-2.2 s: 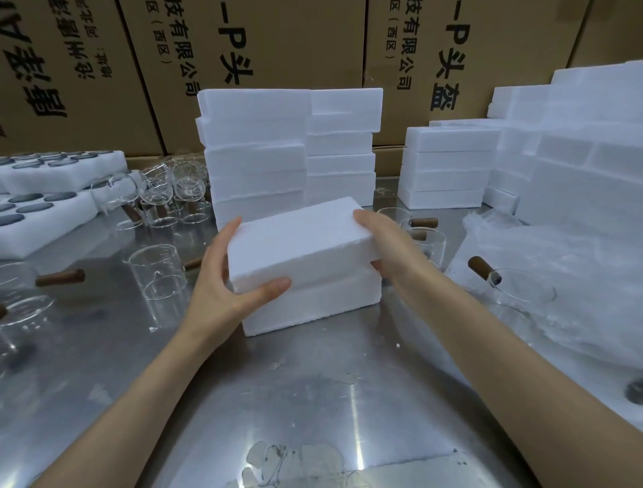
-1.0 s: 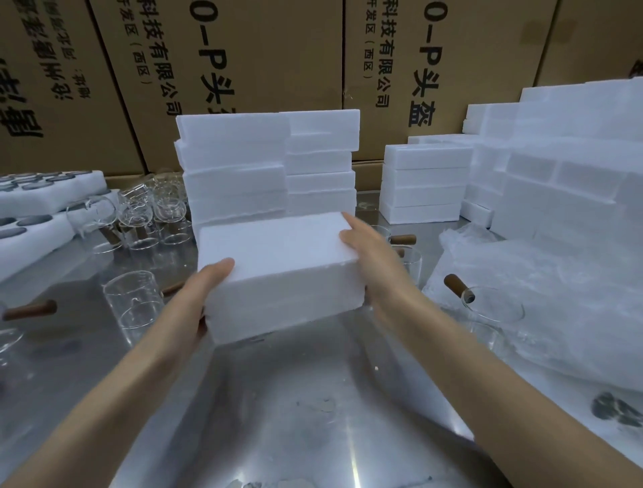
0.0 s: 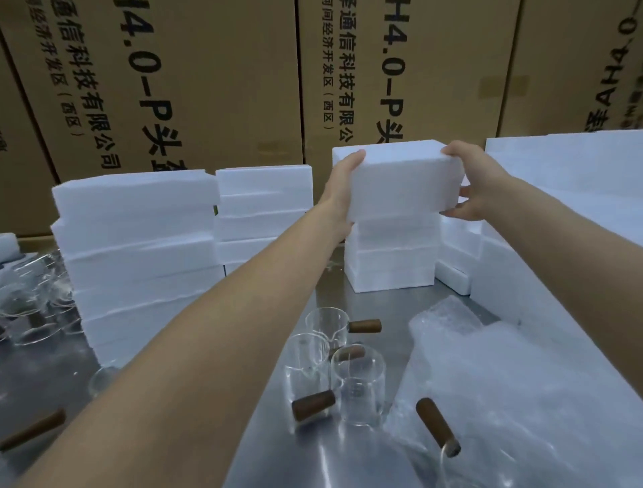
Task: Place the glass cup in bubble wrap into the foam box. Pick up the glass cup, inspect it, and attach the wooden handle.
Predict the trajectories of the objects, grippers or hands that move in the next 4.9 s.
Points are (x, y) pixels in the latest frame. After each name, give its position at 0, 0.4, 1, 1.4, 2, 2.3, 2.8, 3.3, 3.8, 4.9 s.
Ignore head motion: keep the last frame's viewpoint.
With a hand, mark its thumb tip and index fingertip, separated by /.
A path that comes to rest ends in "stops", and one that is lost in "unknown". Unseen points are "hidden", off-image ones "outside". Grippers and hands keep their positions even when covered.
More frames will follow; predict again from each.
white foam box with lid: (400, 181) (400, 168) (399, 184) stops
glass cup with wooden handle: (328, 330) (328, 330) (328, 330) (328, 330) (328, 330) (325, 331) (298, 288) (237, 408) (252, 427) (273, 438)
left hand: (366, 155)/(374, 170) (375, 183)/(376, 173) (372, 196)/(371, 194) (326, 231)/(327, 221) (245, 256)/(236, 245) (290, 324)/(296, 307) (255, 390)/(240, 361) (286, 423)/(243, 350) (298, 430)/(264, 374) outside/(280, 385)
right hand: (438, 155)/(444, 160) (449, 129)/(444, 152) (460, 155)/(446, 178) (451, 153)/(464, 168) (404, 211)/(417, 215) (354, 333)/(355, 329) (340, 295)/(333, 287) (292, 404)/(281, 391) (319, 376)/(311, 471) (334, 387)/(334, 449)

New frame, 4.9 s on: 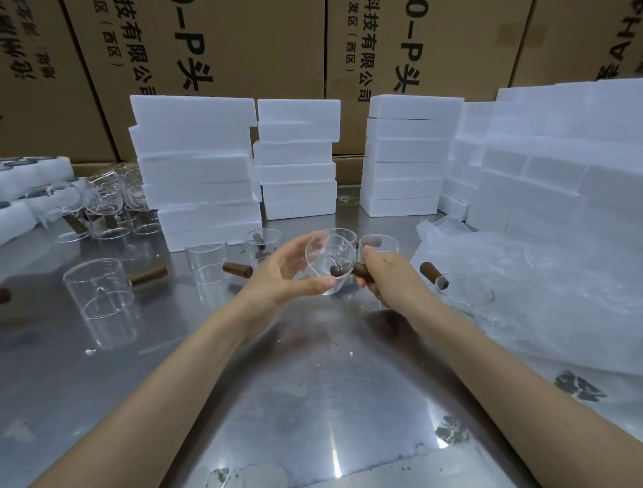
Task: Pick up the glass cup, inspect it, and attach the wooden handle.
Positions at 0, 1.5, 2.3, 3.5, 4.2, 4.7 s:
glass cup with wooden handle: (331, 262) (307, 255) (319, 247) (311, 256) (304, 255) (293, 251)
left hand: (337, 290)/(331, 238) (342, 254)/(309, 213) (297, 251)/(312, 222) (321, 225)/(311, 229) (330, 287)/(318, 240) (325, 258)/(285, 218)
right hand: (364, 251)/(365, 283) (334, 249)/(330, 279) (342, 249)/(340, 278) (329, 255)/(330, 268) (332, 249)/(363, 285) (341, 241)/(330, 253)

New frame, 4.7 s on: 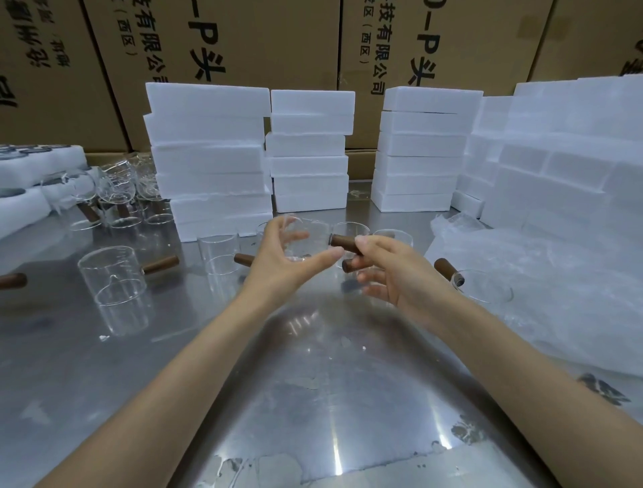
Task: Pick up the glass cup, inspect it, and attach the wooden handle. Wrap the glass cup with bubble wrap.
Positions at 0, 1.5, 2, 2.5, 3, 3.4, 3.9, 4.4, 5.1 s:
glass cup with wooden handle: (306, 244) (357, 232) (348, 235) (354, 230) (343, 235) (342, 232) (337, 230) (339, 280) (349, 281)
left hand: (340, 251)/(299, 210) (360, 265)/(321, 200) (350, 258)/(330, 207) (361, 254)/(304, 171) (344, 255)/(325, 206) (355, 259)/(321, 191) (333, 226)/(339, 233) (358, 289)/(334, 253) (345, 264)/(334, 251)
right hand: (355, 234)/(344, 247) (354, 233)/(341, 237) (360, 225)/(338, 228) (354, 233)/(356, 222) (356, 235)/(345, 237) (346, 240)/(350, 227) (349, 236)/(341, 236) (369, 247)/(364, 259) (501, 183)/(495, 166)

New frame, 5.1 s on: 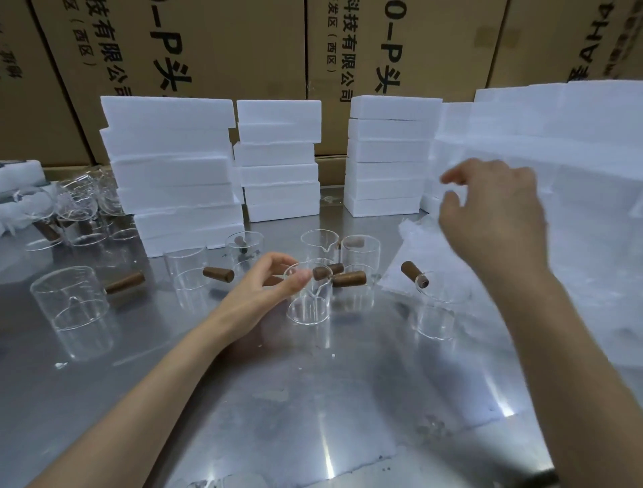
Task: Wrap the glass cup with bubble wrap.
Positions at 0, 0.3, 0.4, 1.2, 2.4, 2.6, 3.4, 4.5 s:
glass cup with wooden handle: (308, 292) (312, 292) (313, 292) (305, 299) (305, 299) (305, 299) (305, 299) (281, 312)
bubble wrap sheet: (522, 292) (493, 275) (482, 263) (307, 227) (296, 236) (289, 228) (273, 207) (278, 240)
left hand: (309, 274)/(303, 260) (310, 275)/(303, 262) (309, 275)/(304, 262) (277, 244)/(281, 223) (263, 207)/(228, 207) (349, 272)/(310, 223) (269, 230)/(272, 215) (241, 241)/(245, 232)
right hand: (454, 189)/(448, 172) (486, 255)/(480, 247) (485, 237)/(471, 228) (356, 153)/(349, 145) (339, 224)/(365, 234) (334, 220)/(335, 239) (327, 225)/(322, 245) (304, 248)/(307, 274)

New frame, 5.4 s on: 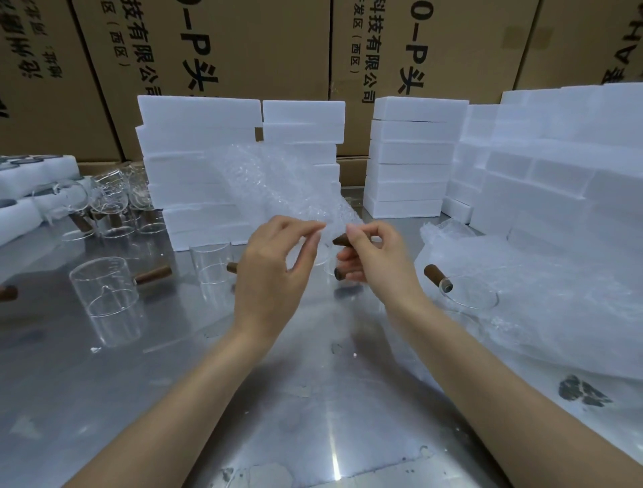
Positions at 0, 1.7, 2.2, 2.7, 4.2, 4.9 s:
glass cup with wooden handle: (313, 252) (347, 241) (341, 255) (337, 260) (316, 290) (313, 296)
bubble wrap sheet: (284, 193) (351, 245) (364, 257) (364, 260) (324, 259) (308, 271)
left hand: (314, 232)/(318, 221) (318, 247)/(292, 191) (373, 291)/(348, 208) (355, 287)/(339, 219) (339, 297)/(332, 261) (337, 285)/(341, 254)
right hand: (349, 220)/(349, 234) (388, 237)/(375, 242) (374, 246)/(364, 245) (380, 251)/(376, 255) (343, 240)/(327, 239) (328, 258)/(319, 240)

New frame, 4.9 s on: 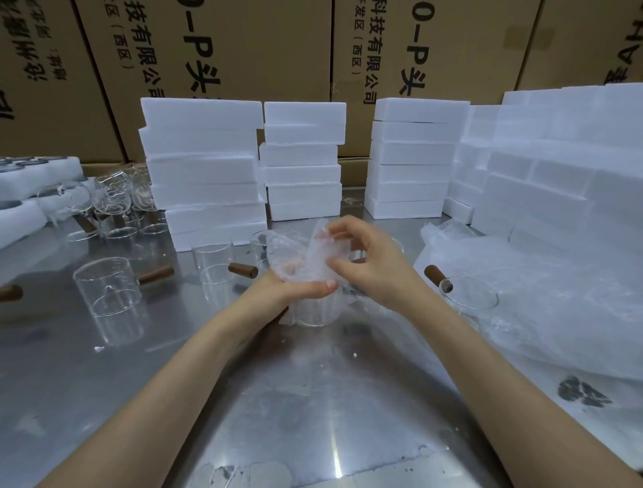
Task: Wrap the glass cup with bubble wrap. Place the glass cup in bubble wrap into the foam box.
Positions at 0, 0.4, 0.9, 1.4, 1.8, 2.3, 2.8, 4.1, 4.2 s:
glass cup with wooden handle: (313, 296) (318, 296) (325, 299) (330, 300) (323, 300) (327, 304) stops
bubble wrap sheet: (309, 272) (316, 286) (327, 294) (331, 295) (323, 294) (328, 305) stops
white foam box with lid: (305, 123) (305, 123) (305, 123) (305, 123) (305, 123) (305, 123) (306, 120) (264, 218) (241, 242)
left hand: (337, 285)/(342, 255) (339, 286)/(316, 263) (348, 296)/(313, 308) (358, 295)/(339, 296) (334, 268)/(316, 289) (322, 143)/(311, 131) (298, 137)/(255, 124) (221, 253)/(202, 215) (189, 258)/(175, 246)
right hand: (328, 259)/(320, 241) (327, 274)/(320, 297) (348, 225)/(326, 271) (337, 241)/(325, 269) (337, 258)/(350, 284) (355, 143)/(339, 150) (352, 130)/(359, 126) (337, 240)/(336, 206) (327, 257)/(325, 219)

